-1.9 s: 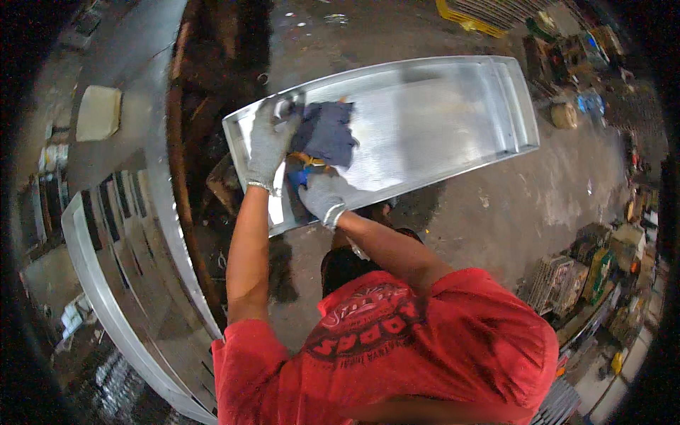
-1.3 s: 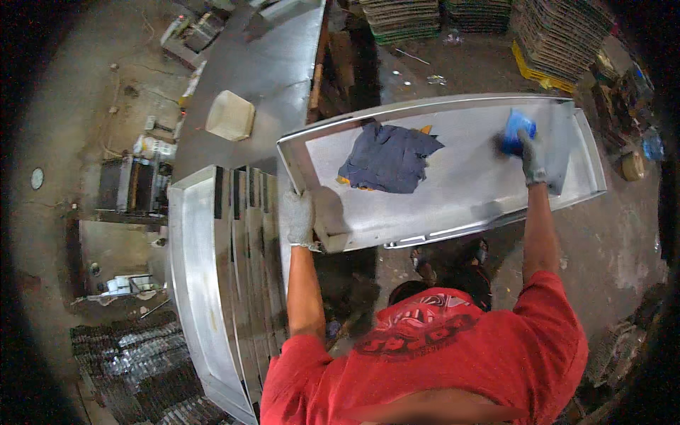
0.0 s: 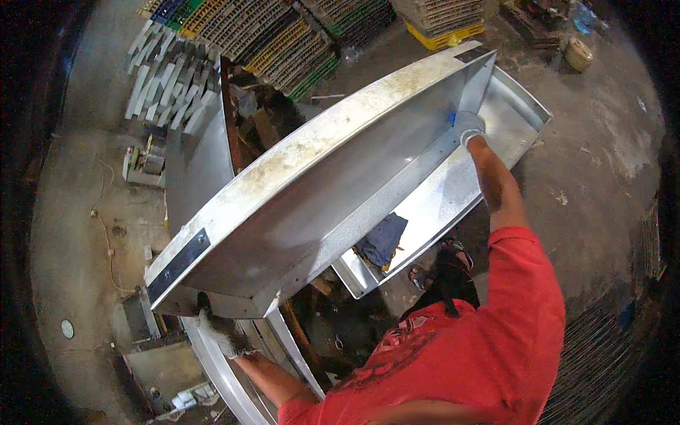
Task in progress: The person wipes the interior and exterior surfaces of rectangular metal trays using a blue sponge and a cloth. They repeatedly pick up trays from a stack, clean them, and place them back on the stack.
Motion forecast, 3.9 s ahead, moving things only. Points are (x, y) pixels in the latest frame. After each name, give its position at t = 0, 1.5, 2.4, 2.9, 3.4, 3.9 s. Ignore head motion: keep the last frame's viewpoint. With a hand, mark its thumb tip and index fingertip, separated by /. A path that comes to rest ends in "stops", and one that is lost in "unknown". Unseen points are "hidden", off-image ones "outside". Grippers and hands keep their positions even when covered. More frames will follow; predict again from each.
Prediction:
blue plastic scraper: (454, 119) (338, 236) (294, 267) (274, 287) (257, 298) (359, 231)
rectangular metal tray: (329, 191) (276, 250) (285, 234) (288, 223) (303, 202) (279, 187)
left hand: (201, 302)/(189, 289) (224, 302)/(188, 292) (221, 307)/(185, 293) (219, 304)/(185, 292) (219, 283)/(175, 275) (178, 266)/(151, 245)
right hand: (453, 119)/(458, 121) (324, 239)/(328, 229) (284, 275)/(284, 265) (251, 291)/(257, 284) (235, 282)/(229, 275) (352, 222)/(342, 226)

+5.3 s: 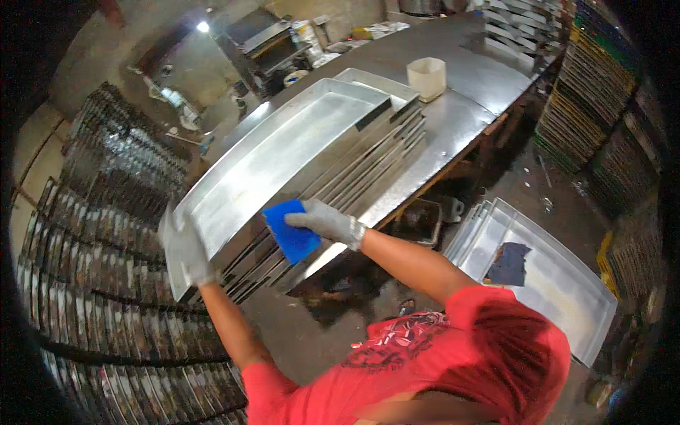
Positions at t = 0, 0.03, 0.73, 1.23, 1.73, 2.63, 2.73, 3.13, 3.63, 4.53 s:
blue plastic scraper: (291, 231) (306, 234) (541, 367) (558, 332) (545, 371) (553, 353) (553, 351) (556, 343) (559, 341) (577, 297)
rectangular metal tray: (274, 170) (277, 169) (272, 179) (273, 184) (277, 171) (280, 165) (278, 166) (424, 126) stops
left hand: (185, 217)/(169, 209) (209, 192)/(193, 179) (412, 124)/(402, 115) (326, 110)/(317, 109) (325, 69)/(316, 70) (334, 77)/(330, 78) (335, 79)/(331, 80) (380, 94)/(369, 98) (451, 133)/(450, 126) (508, 259)/(510, 248)
right hand: (286, 220)/(281, 223) (303, 222)/(297, 223) (548, 365)/(550, 355) (568, 327)/(565, 325) (556, 365)/(555, 363) (567, 347)/(565, 349) (566, 349)/(565, 351) (567, 337)/(567, 337) (564, 344)/(562, 340) (579, 289)/(581, 292)

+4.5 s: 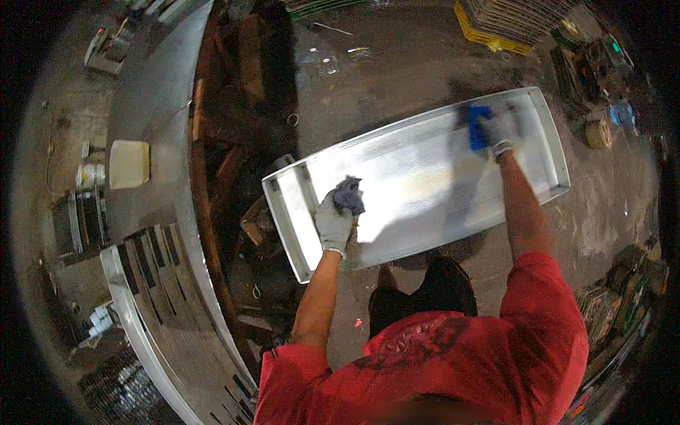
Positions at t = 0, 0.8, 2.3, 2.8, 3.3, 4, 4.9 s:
blue plastic scraper: (480, 127) (348, 234) (543, 170) (551, 181) (565, 184) (454, 185) (525, 182)
dark blue and yellow cloth: (347, 198) (267, 292) (356, 187) (525, 121) (536, 171) (333, 252) (316, 265)
rectangular metal tray with yellow stain: (430, 178) (430, 178) (439, 174) (461, 161) (476, 163) (450, 171) (442, 169)
left hand: (345, 209)/(337, 194) (255, 299)/(268, 276) (333, 180)/(314, 174) (508, 127)/(502, 112) (542, 193)/(546, 184) (330, 244)/(331, 233) (304, 194)/(292, 187)
right hand: (475, 118)/(481, 116) (339, 241)/(344, 235) (539, 170)/(544, 168) (549, 182)/(548, 180) (572, 187)/(568, 183) (452, 178)/(455, 178) (524, 179)/(525, 178)

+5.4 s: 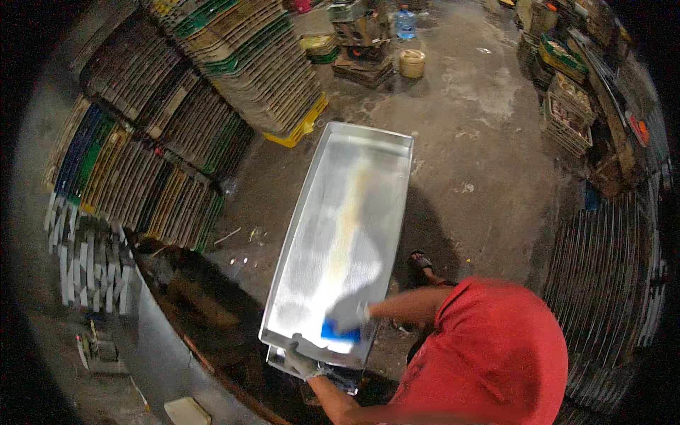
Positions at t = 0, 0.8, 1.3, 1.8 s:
blue plastic scraper: (340, 330) (295, 353) (247, 307) (334, 364)
rectangular metal tray with yellow stain: (342, 234) (302, 250) (298, 250) (294, 254)
left hand: (292, 342)/(299, 335) (250, 346)/(243, 340) (256, 348)/(235, 343) (233, 348)/(233, 338)
right hand: (340, 329)/(338, 322) (287, 347)/(285, 336) (239, 303)/(245, 295) (330, 356)/(327, 347)

